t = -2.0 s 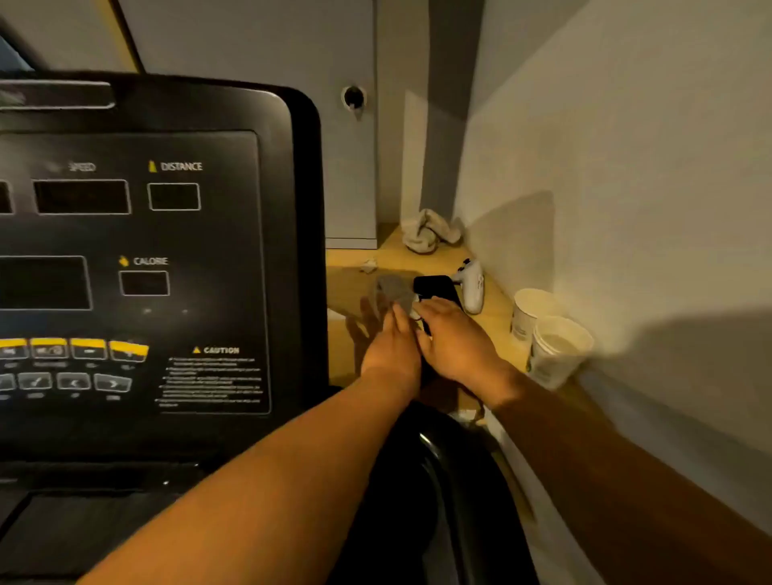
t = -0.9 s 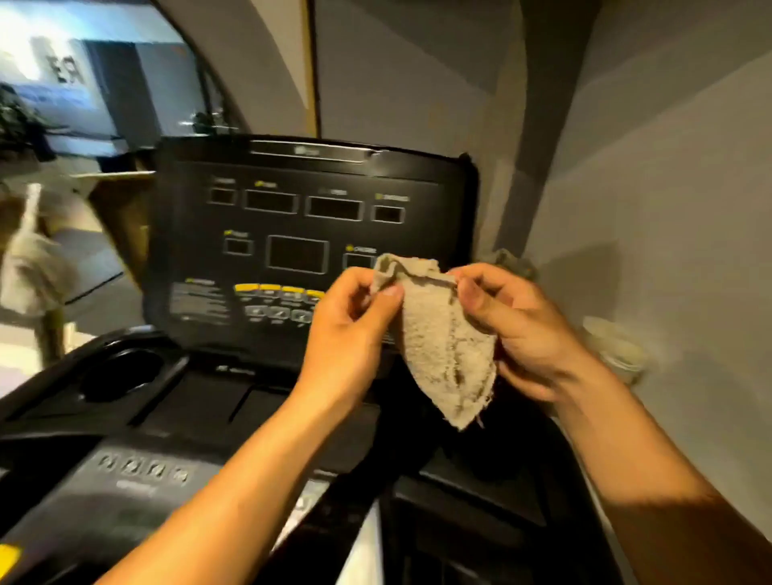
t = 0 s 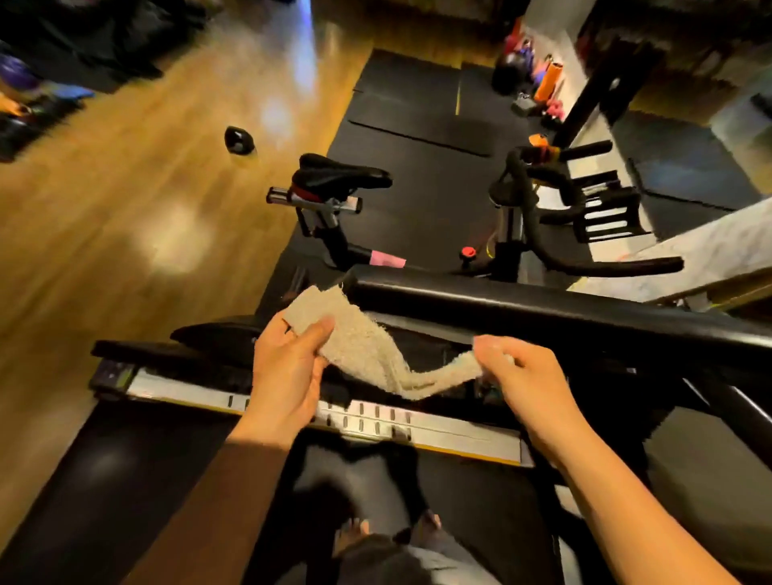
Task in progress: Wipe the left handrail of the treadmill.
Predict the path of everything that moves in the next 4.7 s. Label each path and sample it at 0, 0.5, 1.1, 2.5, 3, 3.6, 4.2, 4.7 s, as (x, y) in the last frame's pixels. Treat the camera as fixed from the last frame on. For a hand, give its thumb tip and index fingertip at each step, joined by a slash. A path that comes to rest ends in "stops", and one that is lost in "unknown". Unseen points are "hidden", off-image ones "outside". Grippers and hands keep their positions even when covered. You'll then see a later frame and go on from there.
small beige towel: (380, 362) (408, 289) (399, 286) (418, 290) (405, 286) (371, 288) (359, 291) (342, 295)
left hand: (330, 322)/(322, 299) (336, 260)/(329, 242) (384, 247)/(379, 233) (407, 272)/(419, 281) (389, 273)/(406, 276) (370, 265)/(392, 266) (353, 270)/(367, 269) (346, 270)/(356, 279)
right hand: (475, 341)/(467, 363) (475, 282)/(473, 279) (415, 333)/(421, 309) (413, 283)/(420, 306) (396, 274)/(429, 310) (355, 290)/(380, 303) (352, 311)/(359, 301) (339, 308)/(349, 292)

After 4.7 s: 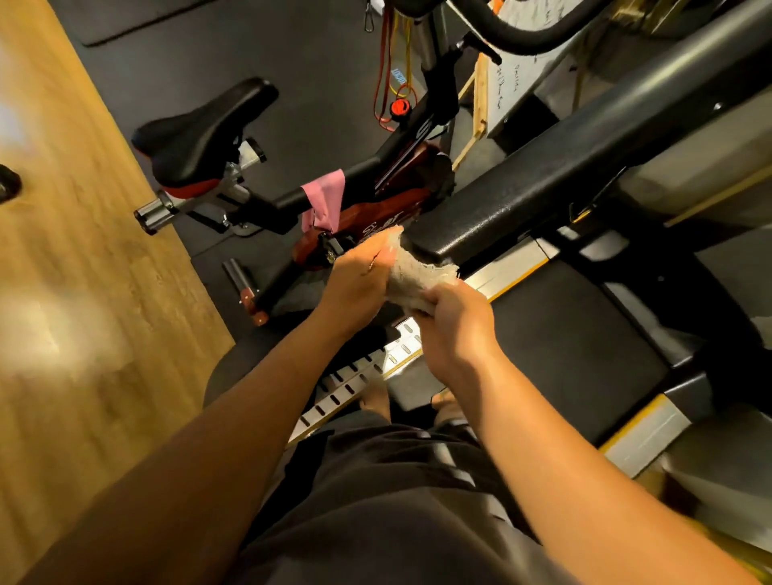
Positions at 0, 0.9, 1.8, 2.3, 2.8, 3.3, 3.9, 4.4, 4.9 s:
small beige towel: (416, 277) (513, 190) (461, 225) (455, 234) (463, 199) (511, 183) (523, 178) (540, 198) (522, 201)
left hand: (392, 246)/(401, 245) (527, 173)/(506, 187) (449, 190)/(443, 205) (432, 227)/(435, 243) (432, 224)/(427, 202) (481, 196)/(449, 184) (506, 220)/(503, 171) (558, 204)/(513, 143) (519, 222)/(566, 157)
right hand: (432, 296)/(425, 269) (547, 192)/(532, 194) (483, 222)/(514, 197) (436, 255)/(462, 203) (473, 213)/(474, 174) (539, 180)/(530, 152) (536, 198)/(520, 148) (578, 186)/(583, 171) (500, 247)/(513, 226)

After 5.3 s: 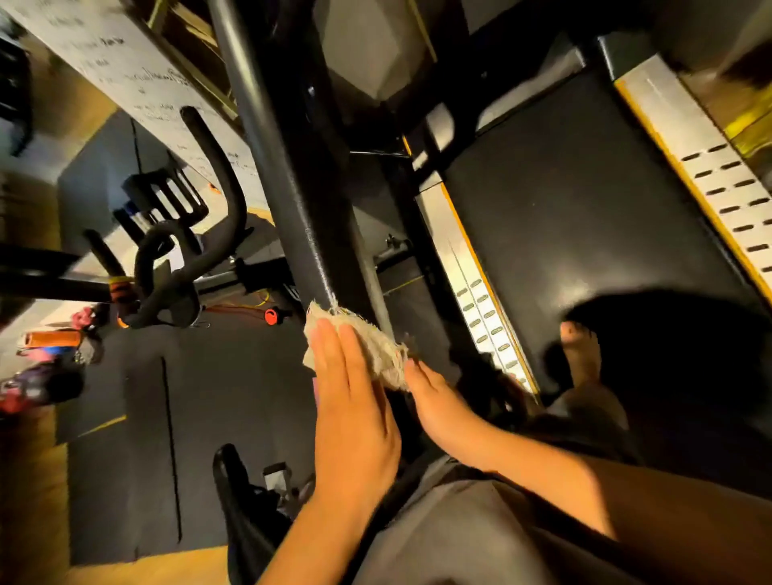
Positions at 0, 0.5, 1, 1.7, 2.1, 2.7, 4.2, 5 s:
small beige towel: (368, 346) (357, 346) (336, 290) (346, 334) (319, 293) (330, 306) (338, 290) (323, 260)
left hand: (377, 387)/(349, 329) (393, 397)/(372, 346) (366, 328)/(355, 285) (375, 379)/(365, 328) (354, 300)/(308, 264) (312, 318)/(328, 305) (305, 293)/(329, 289) (329, 290)/(289, 263)
right hand: (408, 356)/(397, 344) (391, 348)/(388, 319) (368, 285)/(370, 261) (383, 337)/(387, 314) (353, 266)/(361, 246) (318, 295)/(333, 253) (324, 304)/(326, 298) (334, 222)/(342, 242)

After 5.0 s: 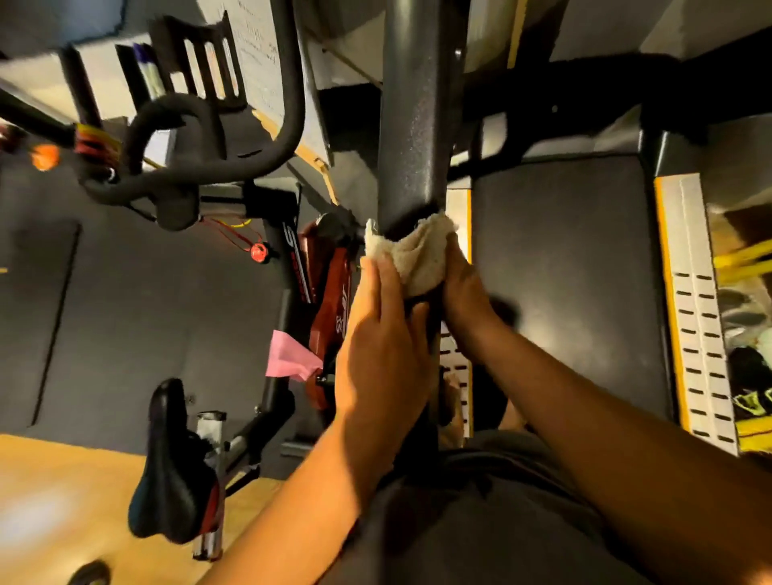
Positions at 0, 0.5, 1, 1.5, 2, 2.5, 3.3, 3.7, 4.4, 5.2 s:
small beige towel: (413, 256) (418, 258) (403, 274) (407, 343) (411, 338) (413, 280) (381, 290) (366, 243) (385, 267) (403, 258)
left hand: (422, 300)/(385, 248) (438, 283)/(412, 239) (424, 328)/(436, 275) unknown
right hand: (444, 222)/(420, 236) (445, 263)/(424, 269) (441, 294)/(421, 295) (443, 345)/(448, 316) (439, 341)/(411, 343) (427, 258)/(416, 276) (423, 337)/(400, 299) (371, 315)/(371, 268) (385, 346)/(381, 289) (424, 264)/(431, 243)

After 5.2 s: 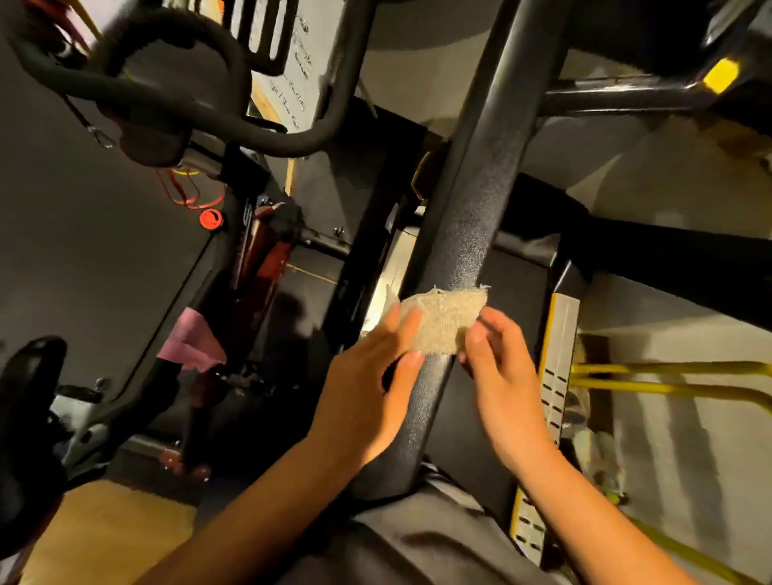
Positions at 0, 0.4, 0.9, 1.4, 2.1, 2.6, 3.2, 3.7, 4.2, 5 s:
small beige towel: (442, 318) (454, 298) (470, 254) (454, 272) (463, 275) (455, 294) (477, 232) (437, 337) (442, 319) (475, 139)
left hand: (417, 357)/(420, 311) (446, 362)/(466, 308) (496, 311)/(520, 264) (485, 350)/(476, 297) (483, 306)/(482, 279) (488, 336)/(485, 298) (492, 268)/(504, 243) (463, 399)/(481, 363) (432, 351)/(446, 340) (451, 152)/(455, 147)
right hand: (463, 333)/(465, 313) (471, 304)/(453, 289) (472, 280)/(466, 263) (456, 295)/(444, 282) (465, 292)/(443, 281) (458, 340)/(440, 328) (475, 273)/(452, 269) (440, 351)/(407, 351) (447, 316)/(438, 310) (487, 139)/(546, 91)

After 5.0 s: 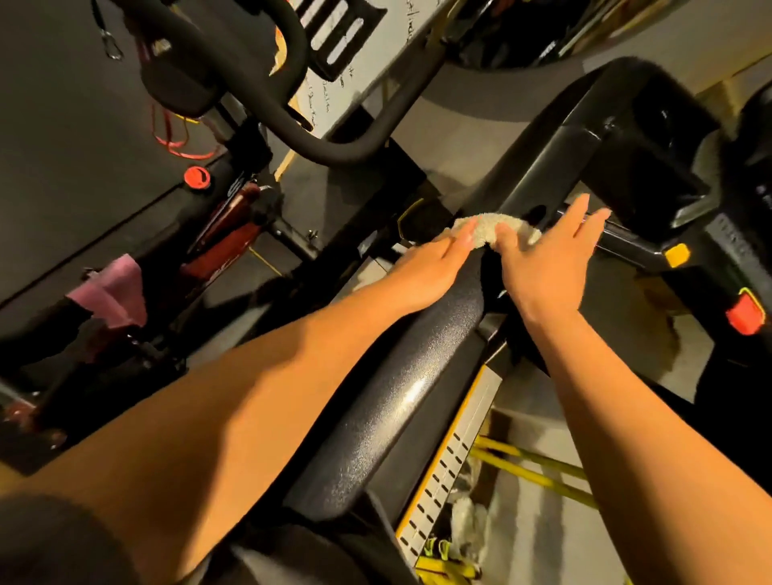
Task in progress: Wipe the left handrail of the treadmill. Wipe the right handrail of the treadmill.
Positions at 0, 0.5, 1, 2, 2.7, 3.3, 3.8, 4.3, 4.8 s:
small beige towel: (492, 228) (415, 308) (480, 234) (388, 344) (334, 435) outside outside outside (510, 405)
left hand: (472, 232)/(471, 226) (371, 325)/(389, 312) (438, 219)/(441, 261) (349, 367)/(357, 382) (291, 458)/(298, 473) outside outside (587, 567)/outside (425, 451)/(412, 402)
right hand: (503, 233)/(560, 214) (438, 342)/(428, 304) (424, 259)/(433, 263) (395, 396)/(394, 347) (328, 505)/(316, 464) outside outside (613, 581)/(627, 555) (516, 385)/(512, 395)

